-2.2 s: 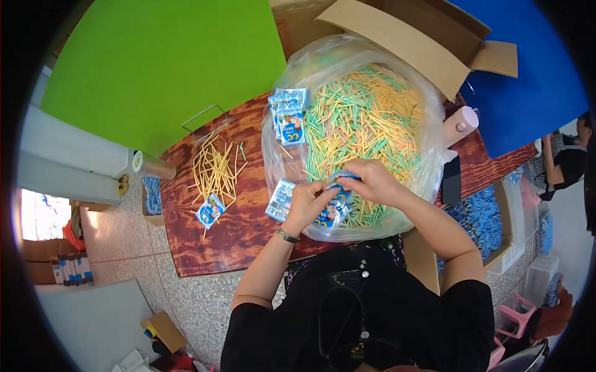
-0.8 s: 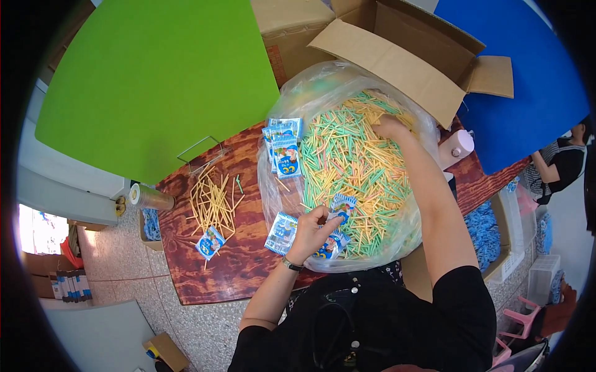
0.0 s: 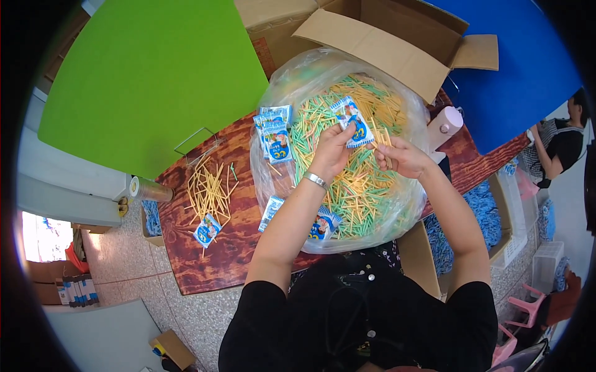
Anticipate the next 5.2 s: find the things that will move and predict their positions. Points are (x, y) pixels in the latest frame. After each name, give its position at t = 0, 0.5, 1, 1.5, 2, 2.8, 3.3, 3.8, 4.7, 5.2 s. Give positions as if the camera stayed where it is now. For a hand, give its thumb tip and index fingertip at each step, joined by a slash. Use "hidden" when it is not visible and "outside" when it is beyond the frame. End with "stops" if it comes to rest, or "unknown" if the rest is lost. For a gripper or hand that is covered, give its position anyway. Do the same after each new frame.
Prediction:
blue candy packet: (353, 123) (230, 169) (335, 188) (320, 191) (311, 181) (312, 187) (304, 173) (282, 151) (280, 146) (280, 146)
bunch of yellow candy sticks: (381, 136) (369, 145) (356, 146) (341, 157) (322, 170) (327, 175) hidden hidden hidden hidden
left hand: (352, 123)/(358, 122) (232, 177)/(228, 173) (334, 195)/(340, 187) (320, 198)/(314, 206) (313, 189)/(303, 190) (305, 193)/(302, 188) (301, 181)/(300, 173) (277, 155)/(276, 157) (308, 214)/(307, 208) (318, 218)/(311, 214)
right hand: (381, 142)/(370, 145) (368, 152)/(360, 156) (350, 151)/(348, 152) (380, 146)/(381, 146) (336, 175)/(338, 165) (344, 172)/(344, 165) (320, 172)/(312, 155) (304, 148)/(302, 144) (328, 214)/(331, 208) (336, 209)/(326, 200)

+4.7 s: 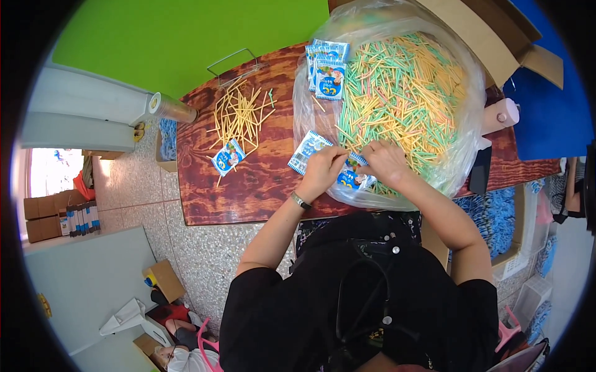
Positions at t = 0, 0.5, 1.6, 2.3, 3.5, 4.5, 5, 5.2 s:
blue candy packet: (354, 174) (361, 170) (389, 131) (378, 127) (419, 123) (379, 135) (408, 86) (408, 95)
bunch of yellow candy sticks: hidden hidden hidden hidden (427, 92) (426, 67) (431, 103) (428, 110)
left hand: (346, 158)/(346, 152) (357, 165)/(350, 159) (386, 143)/(376, 142) (377, 137)/(367, 135) (419, 135)/(423, 126) (379, 144)/(371, 144) (408, 96)/(409, 91) (408, 102)/(409, 100)
right hand: (366, 164)/(371, 158) (378, 160)/(371, 148) (396, 132)/(399, 124) (423, 77)/(433, 75) (423, 95)/(410, 98) (425, 73)/(431, 70) (425, 108)/(423, 117) (423, 116)/(416, 118)

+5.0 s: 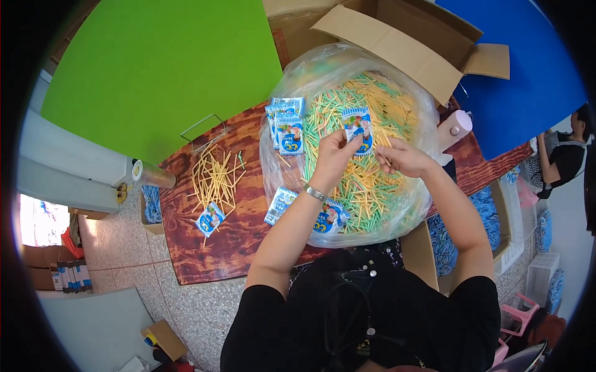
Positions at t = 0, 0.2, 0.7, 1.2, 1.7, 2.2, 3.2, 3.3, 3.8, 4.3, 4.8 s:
blue candy packet: (358, 130) (359, 138) (343, 150) (336, 177) (330, 176) (331, 179) (329, 178) (331, 176) (318, 155) (295, 143) (295, 140)
bunch of yellow candy sticks: (383, 139) (380, 147) (384, 144) (370, 154) (350, 168) (351, 174) (351, 165) (351, 164) hidden hidden hidden
left hand: (359, 139)/(359, 135) (361, 145)/(362, 143) (345, 159)/(344, 159) (335, 186)/(322, 187) (329, 182)/(320, 181) (323, 188)/(319, 183) (318, 188)/(321, 175) (320, 186)/(322, 174) (313, 169)/(317, 161) (298, 151)/(288, 148) (291, 148)/(277, 138)
right hand: (377, 146)/(378, 155) (377, 154)/(371, 157) (383, 155)/(380, 156) (400, 145)/(404, 142) (356, 180)/(368, 171) (366, 177)/(371, 165) (363, 172)/(372, 163) (365, 173)/(369, 160) (335, 154)/(323, 135) (301, 133)/(302, 129) (331, 205)/(332, 194)

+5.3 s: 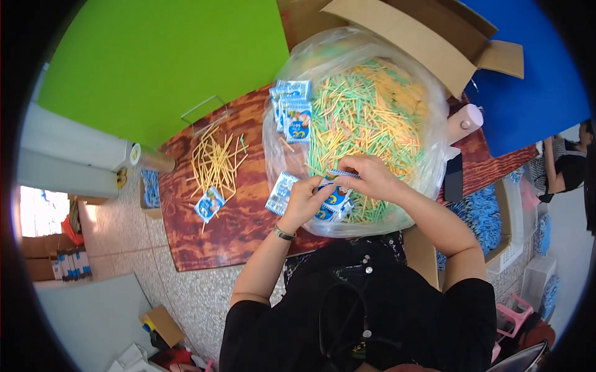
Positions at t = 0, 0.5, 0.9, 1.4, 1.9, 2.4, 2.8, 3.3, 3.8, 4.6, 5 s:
blue candy packet: (336, 185) (357, 167) (349, 163) (347, 162) (351, 160) (394, 150) (378, 150) (370, 163) (346, 151) (335, 155) (339, 157)
bunch of yellow candy sticks: hidden hidden hidden hidden (397, 75) (396, 106) (392, 119) (391, 124) (377, 143) (355, 144) (360, 146)
left hand: (333, 190)/(331, 185) (353, 180)/(341, 180) (344, 178)/(334, 179) (342, 179)/(334, 179) (347, 176)/(343, 173) (391, 159)/(393, 155) (373, 160)/(373, 160) (370, 168)/(373, 162) (341, 162)/(335, 155) (332, 162)/(330, 155) (331, 162)/(333, 151)
right hand: (339, 182)/(344, 174) (362, 168)/(359, 156) (388, 96)/(393, 94) (382, 99)/(388, 94) (391, 82)/(387, 82) (391, 109)/(385, 115) (389, 121)/(380, 125) (385, 125)/(371, 125) (384, 155)/(393, 146) (371, 147)/(375, 138) (371, 154)/(382, 141)

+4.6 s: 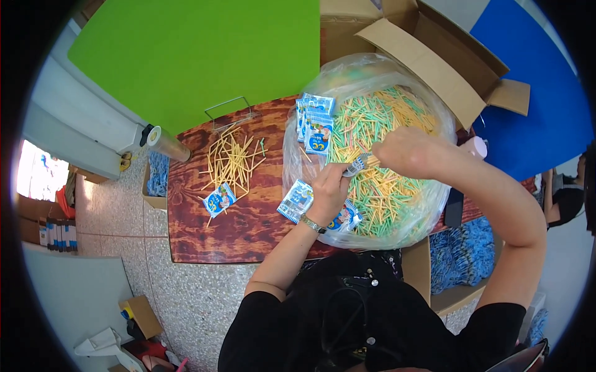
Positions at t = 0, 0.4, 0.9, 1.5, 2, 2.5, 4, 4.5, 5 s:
blue candy packet: (355, 166) (359, 169) (360, 163) (332, 152) (320, 135) stops
blue candy packet: (344, 216) (344, 216) (344, 216) (344, 216) (344, 216) (339, 211) (366, 176) stops
left hand: (348, 175)/(348, 168) (347, 175)/(352, 164) (349, 173)/(351, 157) (325, 160)/(325, 155) (311, 142)/(307, 141) (331, 179)/(326, 169) (364, 185)/(355, 185) (355, 188)/(352, 186) (358, 185)/(351, 186)
right hand: (387, 163)/(391, 156) (387, 170)/(397, 160) (378, 169)/(371, 146) (350, 150)/(350, 146) (340, 175)/(346, 168) (355, 197)/(356, 190) (413, 129)/(413, 127) (421, 135)/(418, 131) (419, 130)/(416, 134)

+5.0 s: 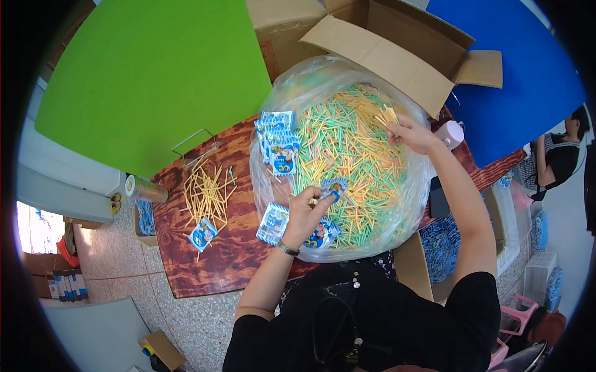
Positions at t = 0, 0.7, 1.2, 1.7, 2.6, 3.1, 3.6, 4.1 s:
blue candy packet: (332, 191) (320, 193) (314, 189) (319, 194) (320, 194) (310, 187) (302, 172) (282, 153)
bunch of yellow candy sticks: (390, 118) (345, 170) (340, 176) (345, 180) (338, 178) hidden hidden hidden
left hand: (330, 198)/(323, 200) (328, 197)/(318, 194) (322, 193)/(307, 198) (316, 198)/(309, 198) (321, 199)/(314, 196) (320, 193)/(313, 188) (302, 182)/(307, 173) (294, 166)/(282, 155)
right hand: (387, 127)/(385, 131) (350, 182)/(360, 175) (347, 187)/(354, 176) (356, 186)/(359, 171) (351, 186)/(359, 172) (348, 165)/(334, 141) (323, 174)/(312, 153) (297, 160)/(294, 154)

